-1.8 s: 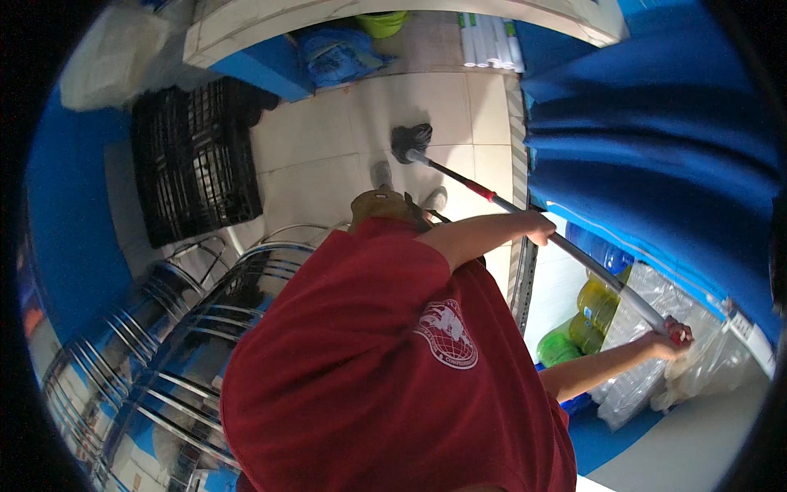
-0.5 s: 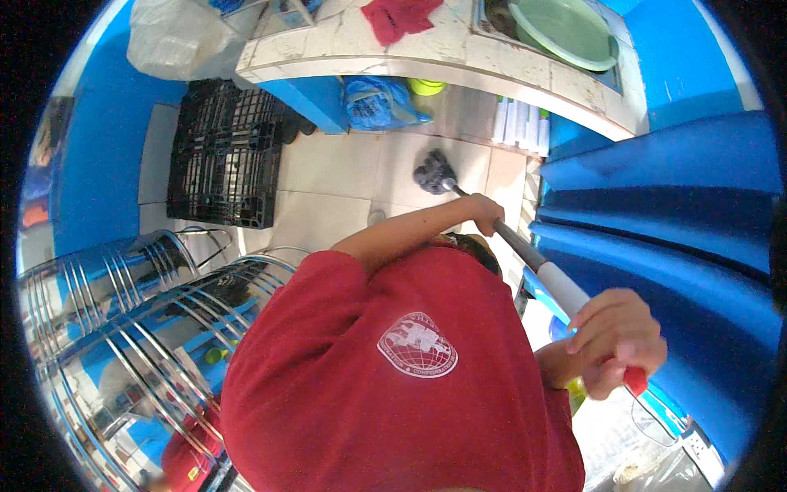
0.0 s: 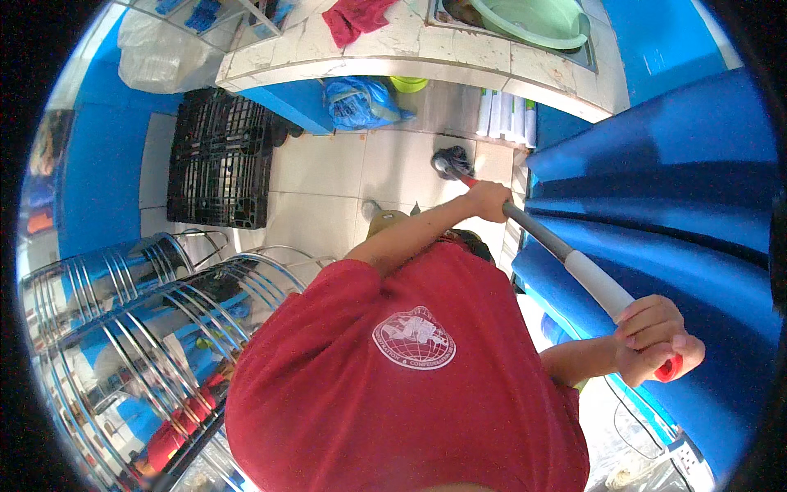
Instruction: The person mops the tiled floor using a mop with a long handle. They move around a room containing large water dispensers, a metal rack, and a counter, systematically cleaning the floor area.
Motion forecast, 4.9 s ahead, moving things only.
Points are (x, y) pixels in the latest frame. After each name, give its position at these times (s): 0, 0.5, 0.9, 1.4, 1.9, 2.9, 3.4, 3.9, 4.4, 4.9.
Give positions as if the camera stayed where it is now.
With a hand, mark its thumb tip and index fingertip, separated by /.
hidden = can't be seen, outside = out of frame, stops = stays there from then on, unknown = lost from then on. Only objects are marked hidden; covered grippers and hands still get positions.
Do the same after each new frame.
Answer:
long-handled gray and red mop: (513, 212) (495, 157) (449, 155) (391, 254) (369, 324) (425, 138) (409, 182) (394, 352) (400, 386) (451, 239)
left hand: (505, 216)/(507, 207) (489, 158)/(490, 145) (471, 190)/(472, 173) (427, 283)/(420, 274) (377, 382)/(383, 370) (458, 206)/(461, 199) (407, 237)/(413, 231) (416, 398)/(425, 403) (437, 460)/(444, 462) (495, 355)/(481, 356)
right hand: (667, 350)/(674, 342) (556, 232)/(559, 238) (471, 252)/(466, 255) (393, 366)/(386, 361) (385, 362)/(378, 359) (414, 201)/(411, 186) (385, 263)/(379, 243) (360, 394)/(353, 380) (363, 434)/(346, 424) (435, 320)/(431, 308)

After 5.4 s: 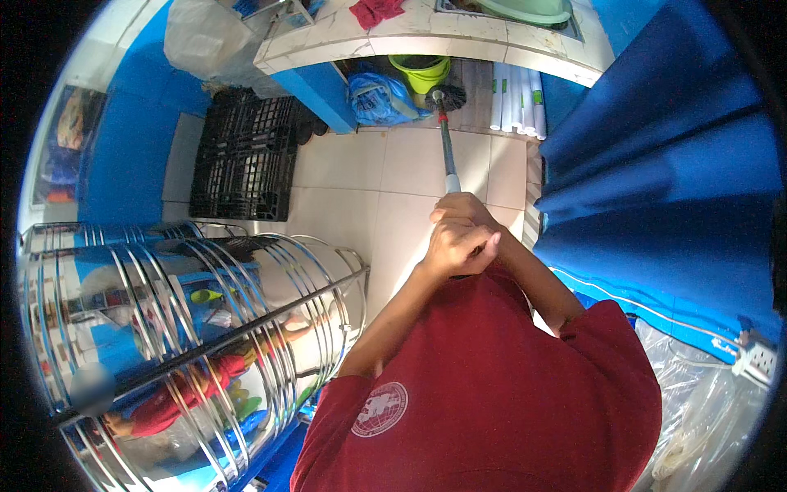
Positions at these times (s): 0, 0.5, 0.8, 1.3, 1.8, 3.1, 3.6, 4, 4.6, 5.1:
long-handled gray and red mop: (448, 148) (441, 207) (445, 198) (439, 132) (450, 155) (456, 92) (437, 107) (405, 221) (423, 392) (390, 312)
left hand: (494, 236)/(486, 245) (491, 316)/(480, 318) (486, 311)/(478, 311) (439, 223)/(441, 216) (448, 240)/(450, 224) (472, 155)/(467, 140) (423, 179)/(411, 169) (355, 336)/(352, 335) outside (571, 388)/(551, 417)
right hand: (442, 238)/(442, 224) (437, 295)/(435, 280) (436, 291)/(436, 276) (413, 209)/(409, 197) (439, 243)/(438, 235) (453, 137)/(452, 126) (427, 152)/(425, 142) (399, 278)/(387, 268) (471, 436)/(466, 434) (458, 341)/(444, 344)

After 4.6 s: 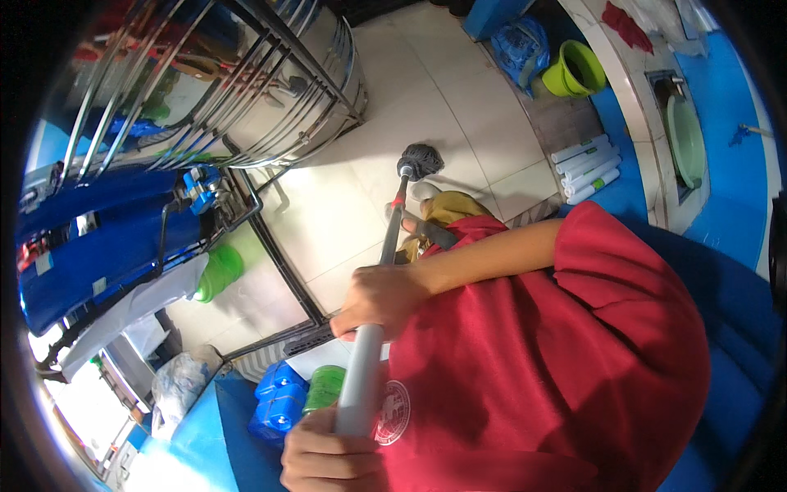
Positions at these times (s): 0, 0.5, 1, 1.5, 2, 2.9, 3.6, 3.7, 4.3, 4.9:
long-handled gray and red mop: (390, 244) (468, 135) (505, 70) (556, 172) (540, 244) (627, 131) (646, 238) (642, 241) (494, 264) (565, 196)
left hand: outside (639, 352)/(606, 372) (676, 120)/(665, 121) (720, 199)/(711, 189) (679, 157)/(670, 168) (682, 35)/(672, 29) (742, 184)/(740, 173) (738, 185)/(737, 174) (580, 200)/(581, 213) (651, 162)/(651, 161)
right hand: (360, 341)/(360, 334) (455, 234)/(449, 221) (513, 94)/(510, 98) (564, 177)/(566, 179) (540, 217)/(537, 224) (608, 106)/(604, 112) (642, 199)/(640, 203) (637, 200)/(635, 204) (499, 235)/(492, 239) (555, 189)/(549, 195)

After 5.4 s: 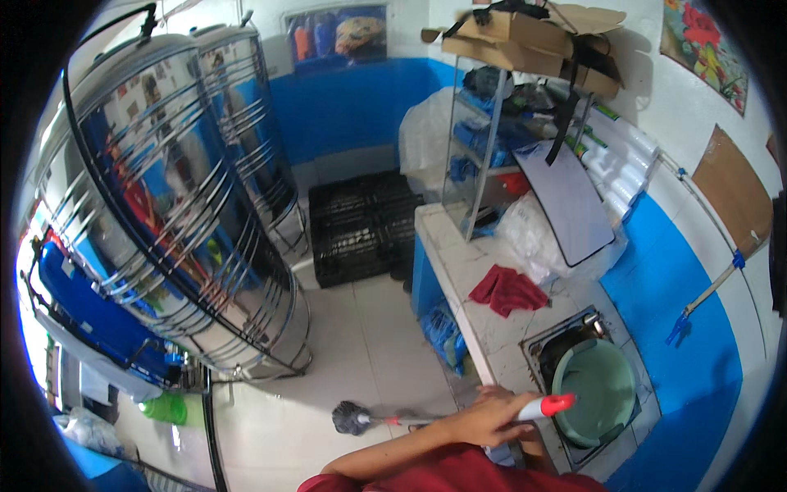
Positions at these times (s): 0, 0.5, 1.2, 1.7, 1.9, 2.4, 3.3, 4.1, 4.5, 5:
long-handled gray and red mop: (424, 422) (471, 387) (388, 401) (268, 446) (254, 447) (349, 433) (431, 432) (267, 444) (349, 421) (485, 460)
left hand: (526, 430)/(541, 399) (466, 404)/(464, 399) (402, 408)/(402, 395) (285, 436)/(278, 433) (291, 451)/(279, 441) (391, 428)/(382, 418) (442, 438)/(441, 435) (320, 457)/(300, 450) (396, 428)/(390, 410) (476, 469)/(475, 465)
right hand: (478, 427)/(465, 412) (560, 334)/(541, 326) (447, 383)/(438, 375) (300, 471)/(282, 463) (318, 465)/(297, 457) (466, 407)/(447, 399) (551, 393)/(547, 389) (340, 456)/(333, 443) (462, 418)/(459, 404) outside

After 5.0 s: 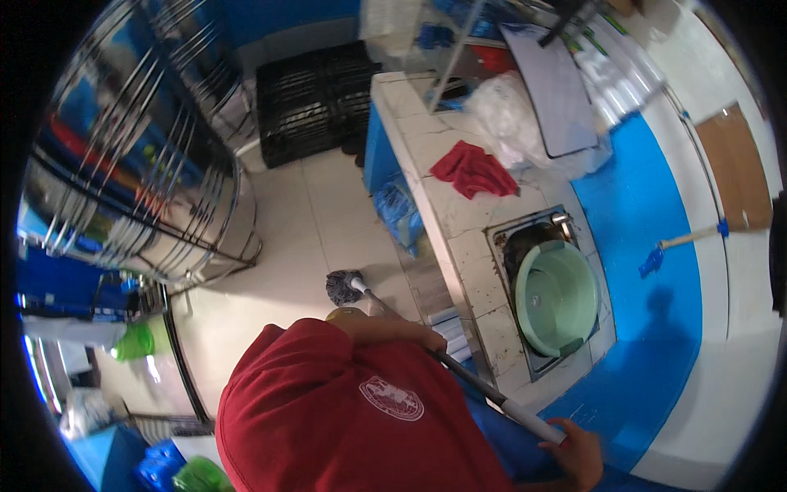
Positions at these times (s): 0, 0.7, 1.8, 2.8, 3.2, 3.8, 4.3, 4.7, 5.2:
long-handled gray and red mop: (445, 359) (389, 243) (321, 175) (370, 308) (399, 395) (360, 291) (341, 233) (315, 172) (350, 121)
left hand: (435, 365)/(433, 360) (383, 253)/(384, 236) (331, 186)/(329, 178) (373, 307)/(374, 298) (390, 394)/(390, 388) (364, 301)/(365, 298) (358, 254)/(362, 248) (332, 203)/(339, 191) (356, 166)/(356, 163)
right hand: (544, 447)/(557, 421) (441, 290)/(446, 270) (322, 184)/(327, 186) (459, 408)/(438, 396) outside (511, 395)/(497, 384) (574, 392)/(525, 394) (424, 158)/(389, 157) (469, 43)/(441, 55)

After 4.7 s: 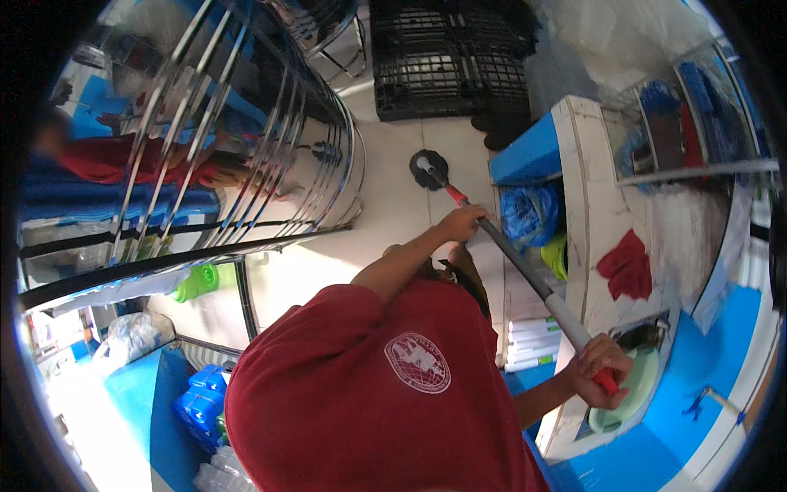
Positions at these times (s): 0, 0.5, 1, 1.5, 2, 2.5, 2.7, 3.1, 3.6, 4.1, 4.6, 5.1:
long-handled gray and red mop: (489, 230) (547, 179) (569, 105) (509, 116) (510, 104) (460, 205) (416, 283) (357, 347) (412, 348) (418, 390) (432, 411) (465, 371)
left hand: (477, 230)/(489, 219) (515, 197)/(514, 190) (538, 131)/(535, 126) (488, 140)/(480, 134) (503, 124)/(495, 116) (467, 215)/(460, 210) (427, 283)/(422, 281) (355, 345)/(347, 338) (368, 317)/(364, 307) (382, 349)/(380, 338) (410, 344)/(415, 335) (425, 333)/(431, 322)
right hand: (631, 392)/(609, 364) (725, 257)/(700, 242) unknown

